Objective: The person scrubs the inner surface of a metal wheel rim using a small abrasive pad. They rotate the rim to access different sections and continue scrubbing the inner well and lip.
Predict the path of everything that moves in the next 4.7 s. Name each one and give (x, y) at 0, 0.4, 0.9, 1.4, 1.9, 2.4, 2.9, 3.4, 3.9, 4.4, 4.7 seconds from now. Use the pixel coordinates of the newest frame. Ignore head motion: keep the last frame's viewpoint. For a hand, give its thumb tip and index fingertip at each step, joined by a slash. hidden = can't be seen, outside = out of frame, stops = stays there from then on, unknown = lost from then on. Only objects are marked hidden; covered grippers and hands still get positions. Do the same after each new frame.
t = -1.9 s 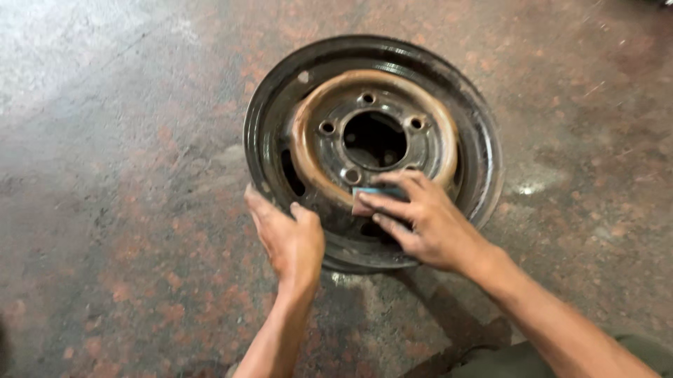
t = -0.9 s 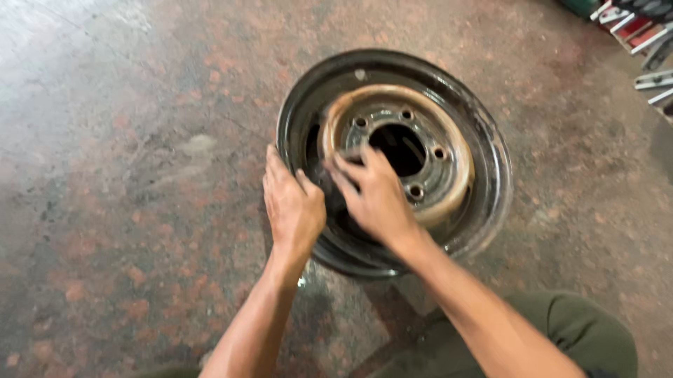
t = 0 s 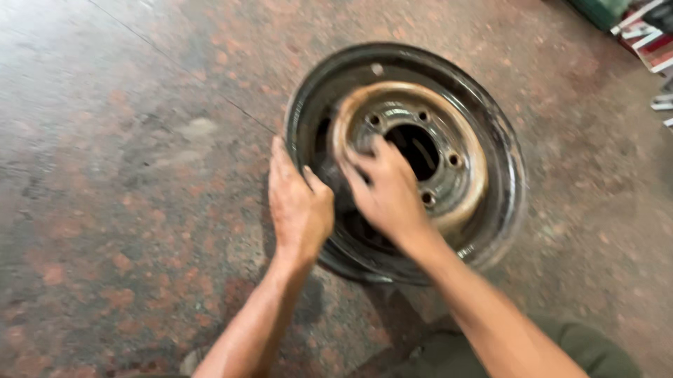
small brown and blue abrasive pad: (354, 155) (339, 137) (351, 181) (327, 143) (337, 174) (328, 148) (359, 185) (337, 152) (350, 157) (353, 189) (349, 190)
right hand: (345, 170)/(342, 155) (336, 161)/(333, 145) (351, 201)/(340, 182) (336, 172)/(322, 153) (345, 203)/(327, 179) (338, 187)/(324, 166) (360, 204)/(350, 183) (340, 181)/(330, 161) (351, 177)/(336, 159) (350, 210)/(335, 186) (339, 203)/(325, 181)

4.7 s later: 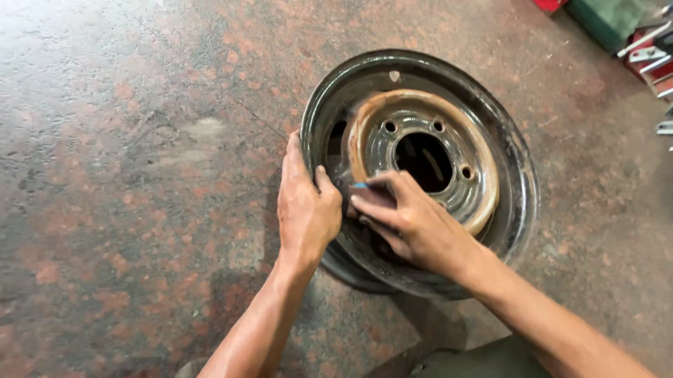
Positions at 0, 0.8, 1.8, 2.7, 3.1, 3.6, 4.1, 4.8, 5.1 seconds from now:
small brown and blue abrasive pad: (370, 197) (368, 174) (364, 168) (370, 200) (361, 165) (371, 203) (369, 135) (372, 190) (375, 192)
left hand: (320, 168)/(291, 133) (318, 161)/(291, 127) (315, 158)/(295, 130) (315, 155)/(296, 126) (320, 160)/(302, 132) stops
right hand: (359, 209)/(347, 186) (362, 199)/(348, 181) (357, 191)/(343, 176) (368, 220)/(348, 202) (361, 194)/(347, 175) (382, 220)/(348, 199) (359, 146)/(376, 120) (359, 185)/(356, 159) (357, 185)/(353, 159)

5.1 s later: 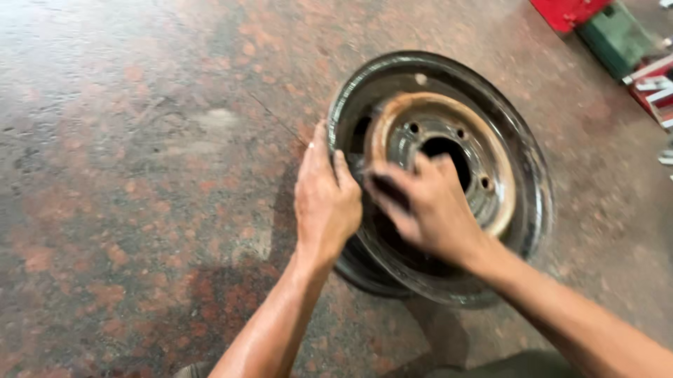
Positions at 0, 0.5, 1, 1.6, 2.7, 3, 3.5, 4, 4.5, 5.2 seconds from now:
small brown and blue abrasive pad: (389, 189) (384, 132) (388, 205) (427, 114) (388, 117) (407, 93) (430, 98) (529, 119) (503, 177) (502, 169)
left hand: (338, 148)/(319, 117) (338, 148)/(321, 119) (340, 148)/(321, 114) (339, 154)/(323, 121) (337, 148)/(320, 116) (338, 146)/(321, 114) (336, 151)/(319, 119) (344, 156)/(322, 111) (358, 158)/(333, 109) (383, 168)/(367, 127)
right hand: (371, 181)/(369, 154) (369, 156)/(372, 134) (373, 205)/(371, 177) (418, 114)/(428, 91) (420, 140)/(383, 104) (427, 115)/(401, 88) (451, 114)/(431, 92) (527, 113)/(519, 106) (489, 176)/(503, 169) (490, 169)/(501, 158)

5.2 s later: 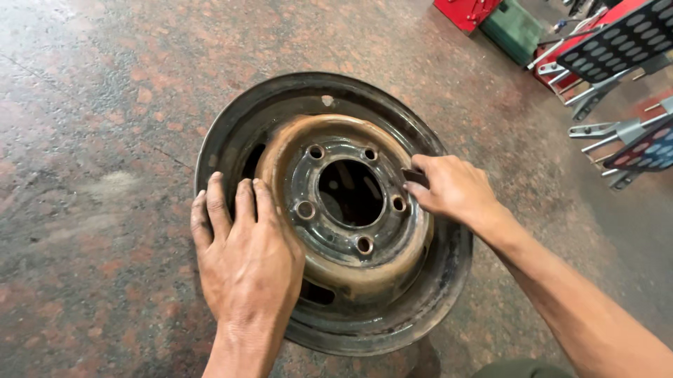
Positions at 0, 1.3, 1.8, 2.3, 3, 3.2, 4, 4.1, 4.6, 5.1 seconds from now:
black rusty steel wheel rim: (335, 212) (332, 209) (332, 211) (328, 212) (325, 215) (320, 215) (331, 218) (331, 218) (342, 220) (327, 222)
small brown and blue abrasive pad: (414, 177) (357, 119) (322, 121) (333, 107) (268, 206) (336, 239) (371, 222) (372, 223) (328, 276) (268, 210)
left hand: (276, 219)/(249, 180) (243, 211)/(191, 172) (244, 213)/(194, 178) (235, 209)/(192, 174) (213, 213)/(179, 173) (215, 216)/(186, 179) (322, 287)/(292, 244) (361, 314)/(329, 266) (260, 251)/(238, 197) (237, 250)/(227, 201)
right hand: (403, 181)/(411, 167) (341, 132)/(345, 109) (316, 136)/(324, 115) (325, 112)/(326, 105) (272, 215)/(259, 208) (331, 249)/(318, 234) (369, 235)/(367, 211) (369, 235)/(368, 211) (318, 284)/(311, 258) (259, 209)/(262, 209)

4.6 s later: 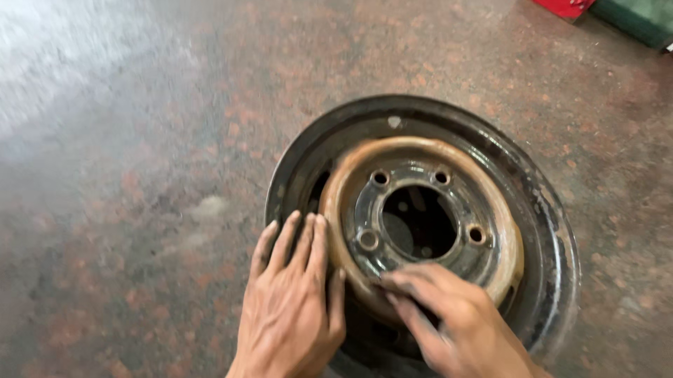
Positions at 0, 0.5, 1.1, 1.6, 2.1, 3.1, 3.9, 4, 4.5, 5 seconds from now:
black rusty steel wheel rim: (421, 239) (404, 241) (403, 238) (401, 233) (400, 226) (408, 238) (395, 233) (398, 233) (397, 239) (393, 236)
small brown and blue abrasive pad: (407, 298) (343, 229) (350, 185) (344, 191) (344, 216) (366, 332) (323, 312) (291, 249) (278, 203) (294, 290)
left hand: (337, 269)/(316, 216) (316, 267)/(306, 220) (317, 270)/(307, 222) (320, 266)/(310, 220) (321, 267)/(313, 219) (253, 235)/(261, 208) (248, 232)/(262, 201) (246, 232)/(261, 202) (246, 235)/(259, 205) (243, 234)/(255, 203)
right hand: (396, 306)/(389, 278) (335, 228)/(338, 227) (341, 177)/(348, 191) (335, 183)/(344, 192) (337, 213)/(348, 219) (360, 334)/(356, 313) (314, 309)/(323, 290) (277, 245)/(290, 242) (258, 191)/(276, 188) (283, 291)/(291, 276)

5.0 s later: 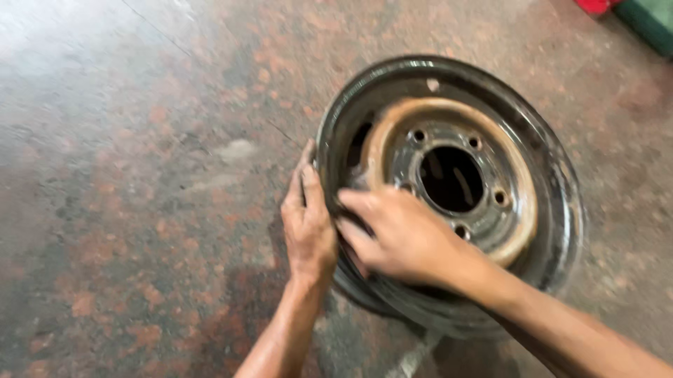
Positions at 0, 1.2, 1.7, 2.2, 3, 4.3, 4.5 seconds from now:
black rusty steel wheel rim: (449, 194) (453, 199) (449, 203) (454, 202) (436, 194) (470, 188) (454, 201)
small brown and blue abrasive pad: (352, 229) (347, 215) (337, 166) (339, 139) hidden (476, 254) (438, 263)
left hand: (310, 169)/(317, 144) (313, 163)/(318, 139) (312, 170)/(317, 145) (313, 171)/(316, 149) (306, 167)/(312, 144) (349, 217)/(317, 184) (328, 177)/(313, 147)
right hand: (344, 227)/(349, 216) (342, 217)/(345, 204) (329, 157)/(339, 156) (332, 139)/(340, 133) (350, 260)/(359, 250) (471, 245)/(467, 227) (433, 254)/(432, 236)

